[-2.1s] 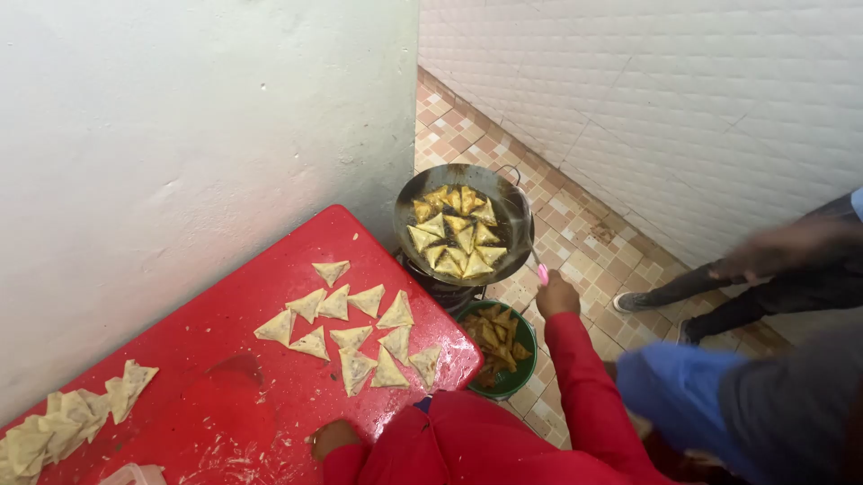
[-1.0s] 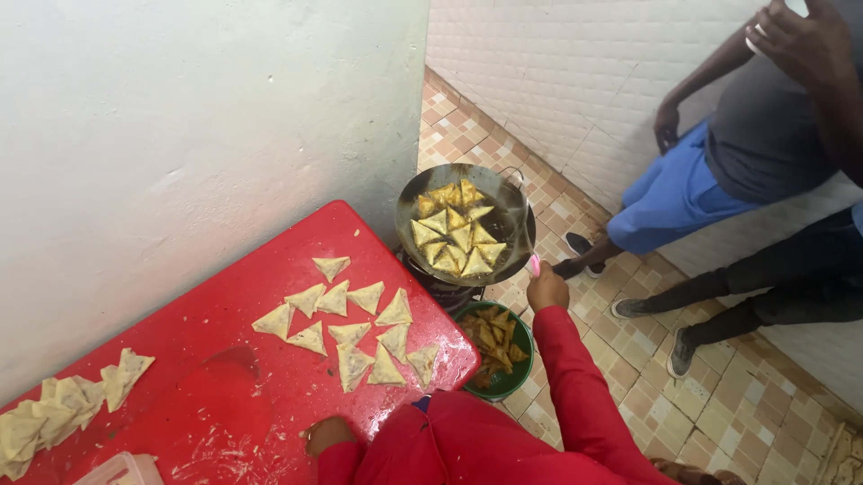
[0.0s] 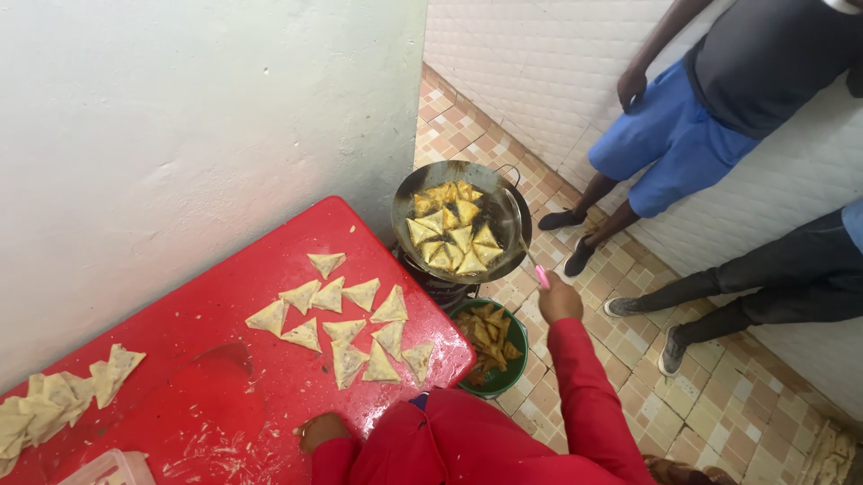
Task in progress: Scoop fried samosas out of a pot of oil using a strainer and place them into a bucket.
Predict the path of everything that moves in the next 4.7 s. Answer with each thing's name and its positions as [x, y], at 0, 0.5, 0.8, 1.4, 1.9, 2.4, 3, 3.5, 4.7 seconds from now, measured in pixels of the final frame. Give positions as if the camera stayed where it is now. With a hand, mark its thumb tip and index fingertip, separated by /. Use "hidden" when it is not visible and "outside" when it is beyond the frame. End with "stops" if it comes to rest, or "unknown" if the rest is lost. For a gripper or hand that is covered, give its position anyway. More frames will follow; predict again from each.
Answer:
metal strainer with pink handle: [519, 242] [521, 249] [514, 249] [497, 252] [511, 248] [481, 243] [488, 226] [484, 242] [522, 254]
right hand: [548, 287]/[547, 272] [551, 290]/[553, 271] [552, 297]/[554, 275] [532, 304]/[533, 284] [536, 304]/[536, 288] [514, 291]/[508, 272] [524, 282]/[522, 264] [518, 288]/[515, 269] [574, 302]/[572, 279]

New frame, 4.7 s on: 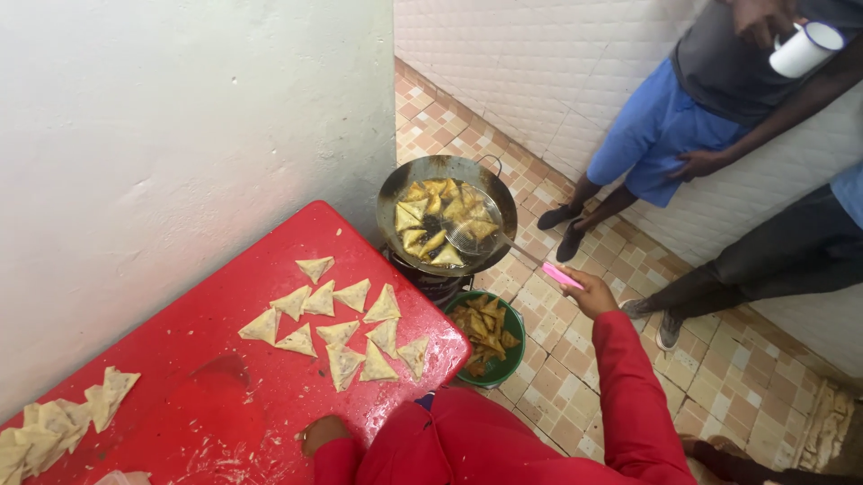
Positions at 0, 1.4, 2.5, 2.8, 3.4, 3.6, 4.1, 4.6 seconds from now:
metal strainer with pink handle: [508, 242] [463, 218] [450, 227] [451, 230] [464, 229] [489, 229] [489, 243] [469, 246]
right hand: [563, 286]/[559, 263] [496, 248]/[493, 236] [490, 271]/[482, 251] [488, 271]/[478, 251] [496, 270]/[486, 258] [521, 279]/[519, 259] [518, 296]/[521, 279] [499, 296]/[500, 278]

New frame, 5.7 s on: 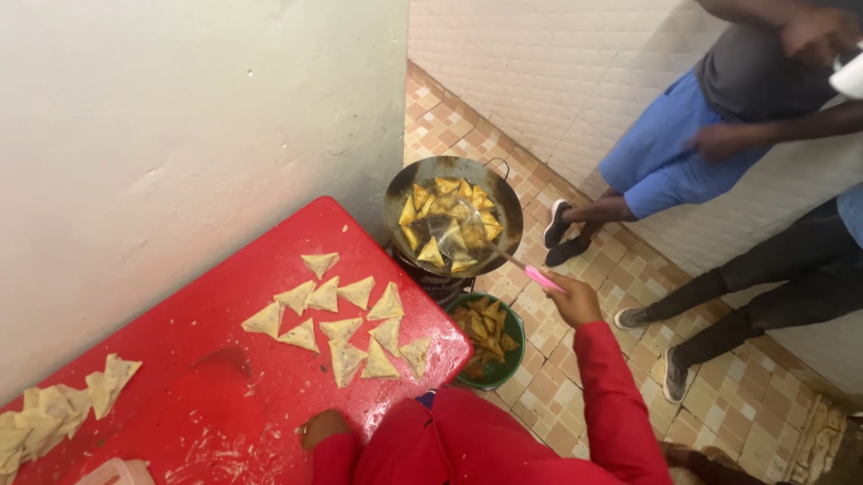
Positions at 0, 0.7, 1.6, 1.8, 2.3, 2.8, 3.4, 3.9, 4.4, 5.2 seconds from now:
metal strainer with pink handle: [492, 248] [515, 243] [498, 248] [498, 250] [497, 241] [497, 250] [493, 246] [463, 226] [478, 244] [484, 240]
right hand: [544, 290]/[544, 267] [549, 291]/[550, 272] [524, 284]/[528, 272] [530, 289]/[528, 277] [519, 283]/[522, 269] [525, 294]/[528, 277] [533, 298]/[534, 280] [511, 268]/[489, 248] [520, 274]/[515, 258] [518, 288]/[515, 274]

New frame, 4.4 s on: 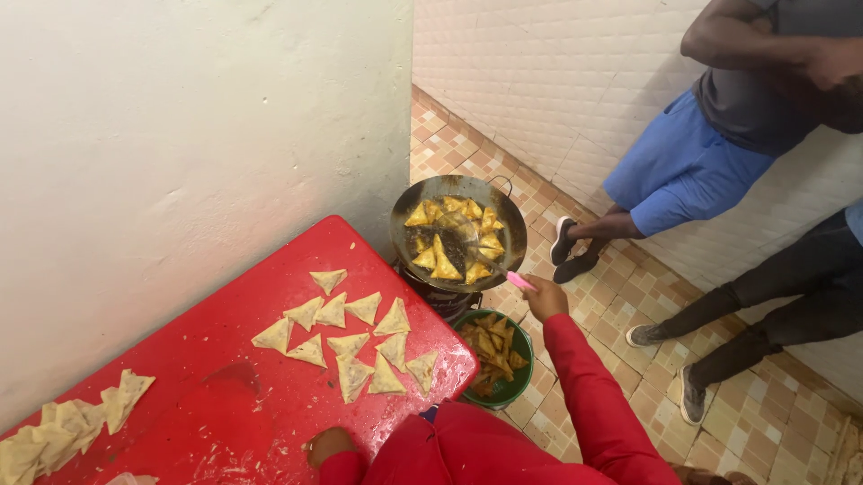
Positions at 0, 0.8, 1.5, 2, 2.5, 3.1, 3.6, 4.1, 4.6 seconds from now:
metal strainer with pink handle: [483, 259] [488, 255] [481, 269] [473, 243] [473, 246] [465, 270] [465, 270] [488, 259] [502, 250]
left hand: [331, 444]/[320, 437] [331, 444]/[324, 435] [329, 443]/[327, 435] [354, 468]/[334, 449] [333, 438]/[327, 431] [330, 441]/[317, 432] stops
right hand: [525, 287]/[519, 272] [523, 301]/[520, 287] [520, 320]/[518, 299] [513, 292]/[507, 272] [507, 295]/[507, 277] [506, 320]/[500, 302] [506, 324]/[505, 303] [525, 315]/[525, 297] [517, 309]/[523, 312]

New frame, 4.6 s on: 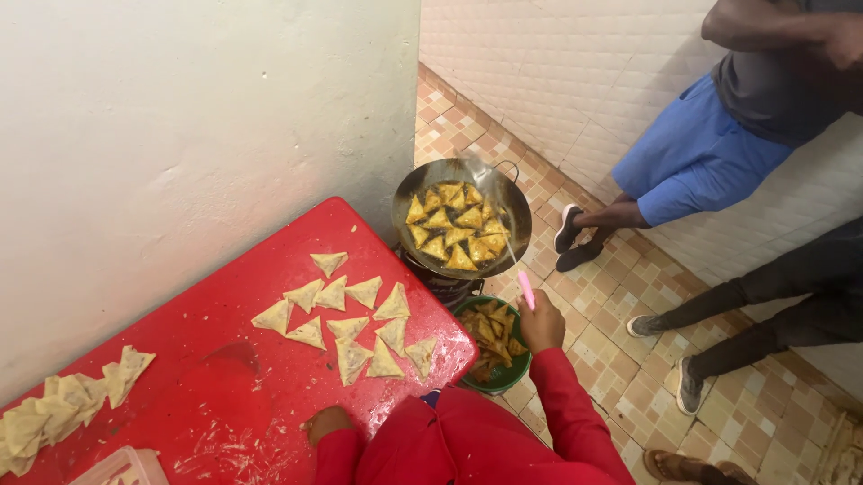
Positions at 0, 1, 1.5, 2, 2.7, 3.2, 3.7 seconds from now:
metal strainer with pink handle: [506, 237] [491, 251] [496, 244] [482, 240] [511, 236] [487, 244] [482, 249]
right hand: [520, 297]/[525, 301] [515, 303]/[522, 295] [518, 301]/[525, 298] [509, 289]/[521, 281] [534, 286]/[542, 284] [513, 296]/[520, 289] [509, 296]/[512, 289]

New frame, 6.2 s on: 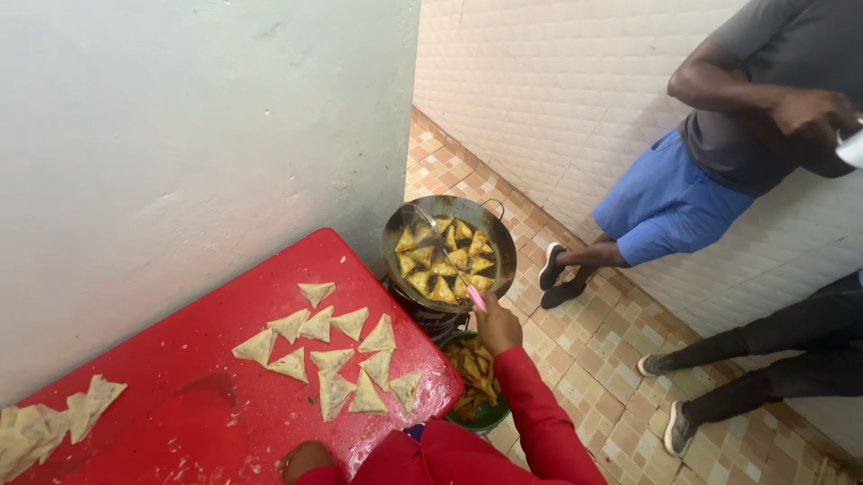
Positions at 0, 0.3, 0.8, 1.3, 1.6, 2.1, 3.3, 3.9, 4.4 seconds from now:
metal strainer with pink handle: [446, 256] [459, 269] [498, 281] [477, 283] [480, 273] [469, 273] [475, 277] [490, 285] [497, 269]
left hand: [302, 481]/[281, 479] [307, 461]/[293, 453] [309, 462]/[287, 459] [309, 461]/[286, 456] [310, 461]/[291, 450] [305, 463]/[294, 450] [308, 460]/[289, 450] [309, 463]/[292, 453] outside/[293, 456]
right hand: [472, 307]/[477, 296] [483, 312]/[488, 301] [517, 331]/[523, 323] [507, 339]/[511, 327] [504, 327]/[509, 317] [494, 316]/[498, 312] [496, 324]/[501, 316] [511, 339]/[514, 332] [511, 318]/[516, 314]

